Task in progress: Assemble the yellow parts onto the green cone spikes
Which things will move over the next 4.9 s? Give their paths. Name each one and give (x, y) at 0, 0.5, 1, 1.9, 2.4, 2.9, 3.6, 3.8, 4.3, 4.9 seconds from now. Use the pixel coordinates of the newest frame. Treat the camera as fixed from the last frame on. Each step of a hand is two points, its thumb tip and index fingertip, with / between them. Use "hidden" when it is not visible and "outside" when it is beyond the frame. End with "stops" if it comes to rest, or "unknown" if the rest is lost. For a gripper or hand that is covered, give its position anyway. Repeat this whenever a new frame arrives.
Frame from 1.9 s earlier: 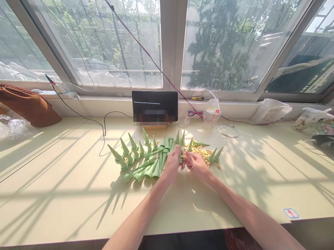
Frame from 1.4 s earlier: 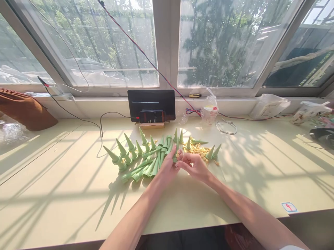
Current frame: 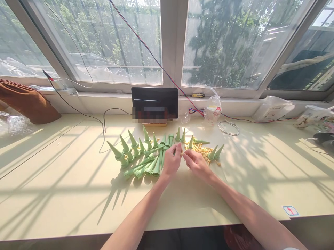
green cone spike: (176, 150) (175, 150) (180, 152) (156, 128) (152, 133) (152, 136) (153, 136) (153, 136) (153, 136) (153, 132)
small yellow plastic part: (182, 153) (182, 154) (185, 146) hidden hidden hidden hidden hidden hidden hidden
left hand: (181, 144)/(181, 155) (181, 144)/(180, 155) (186, 148)/(188, 155) (190, 155)/(187, 164) (190, 159)/(186, 165) (189, 162)/(186, 166) (190, 164)/(185, 167) (190, 164)/(185, 167) (191, 162)/(187, 167) (194, 158)/(186, 166)
right hand: (184, 155)/(186, 162) (183, 154)/(187, 162) (186, 145)/(188, 149) (156, 119)/(159, 125) (152, 124)/(155, 129) (152, 127)/(157, 132) (152, 127)/(156, 132) (152, 128)/(155, 132) (152, 131)/(154, 128) (196, 137)/(195, 133)

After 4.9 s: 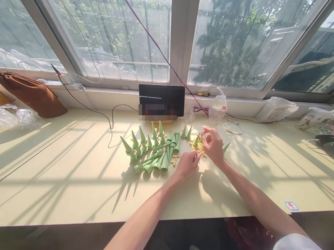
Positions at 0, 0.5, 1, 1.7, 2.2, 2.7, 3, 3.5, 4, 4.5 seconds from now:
green cone spike: (197, 142) (202, 140) (204, 139) (200, 146) (195, 140) (190, 142) (192, 141) (194, 143) stops
left hand: (200, 154)/(192, 161) (197, 152)/(191, 159) (195, 150)/(193, 156) (195, 151)/(195, 146) (194, 146)/(194, 143) (186, 141)/(188, 144) (190, 140)/(187, 146) stops
right hand: (203, 134)/(202, 130) (200, 138)/(197, 134) (203, 138)/(201, 136) (201, 141)/(200, 139) (200, 141)/(198, 138) (195, 146)/(192, 142) (192, 149)/(190, 144) (192, 150)/(189, 147) (192, 149)/(189, 149) (193, 149)/(188, 152)

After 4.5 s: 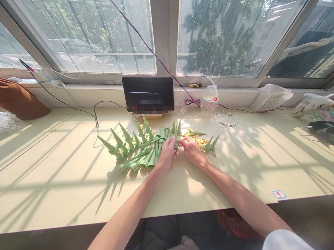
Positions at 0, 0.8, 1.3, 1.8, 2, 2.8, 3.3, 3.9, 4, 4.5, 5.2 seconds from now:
right hand: (182, 144)/(177, 148) (184, 140)/(180, 140) (186, 139)/(183, 138) (186, 141)/(182, 139) (185, 141)/(182, 139) (185, 140)/(182, 140) (185, 141)/(182, 140) (184, 141)/(182, 140) (184, 141)/(183, 139) (184, 141)/(183, 141) (184, 141)/(183, 143)

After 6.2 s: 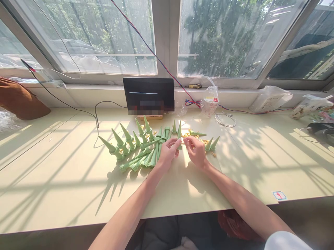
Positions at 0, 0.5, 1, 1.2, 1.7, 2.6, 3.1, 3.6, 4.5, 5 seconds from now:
right hand: (185, 140)/(184, 144) (184, 141)/(183, 143) (184, 140)/(189, 148) (185, 140)/(192, 149) (186, 139)/(192, 149) (182, 142)/(181, 140) (181, 143)/(180, 141) (182, 142)/(180, 145) (184, 141)/(184, 150) (180, 145)/(179, 142)

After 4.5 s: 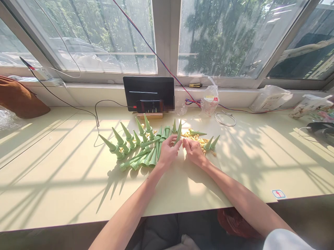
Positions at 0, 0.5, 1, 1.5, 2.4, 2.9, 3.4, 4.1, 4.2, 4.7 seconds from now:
left hand: (184, 140)/(182, 140) (179, 137)/(178, 139) (178, 135)/(178, 143) (179, 137)/(180, 139) (182, 140)/(182, 137) (182, 142)/(183, 138) (186, 147)/(184, 140) stops
right hand: (184, 139)/(184, 149) (180, 144)/(179, 141) (180, 143)/(180, 142) (181, 142)/(182, 145) (185, 140)/(187, 147) stops

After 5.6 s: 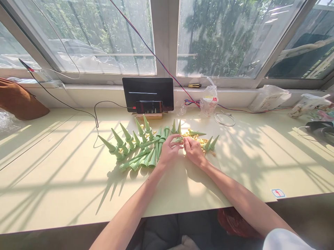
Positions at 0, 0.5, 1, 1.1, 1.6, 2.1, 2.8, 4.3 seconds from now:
green cone spike: (177, 140) (178, 140) (179, 142) (180, 142) (183, 144) (182, 145) (183, 147) (180, 141)
left hand: (180, 146)/(182, 137) (179, 140)/(179, 136) (178, 137)/(177, 139) (179, 137)/(178, 138) (182, 139)/(181, 140) (183, 141)/(181, 139) (184, 145)/(184, 139) (178, 138)/(183, 152)
right hand: (185, 139)/(185, 146) (185, 139)/(185, 146) (184, 139)/(185, 147) (185, 139)/(185, 146) (186, 138)/(186, 142) (186, 138)/(185, 140) (189, 137)/(187, 137) (186, 139)/(185, 145)

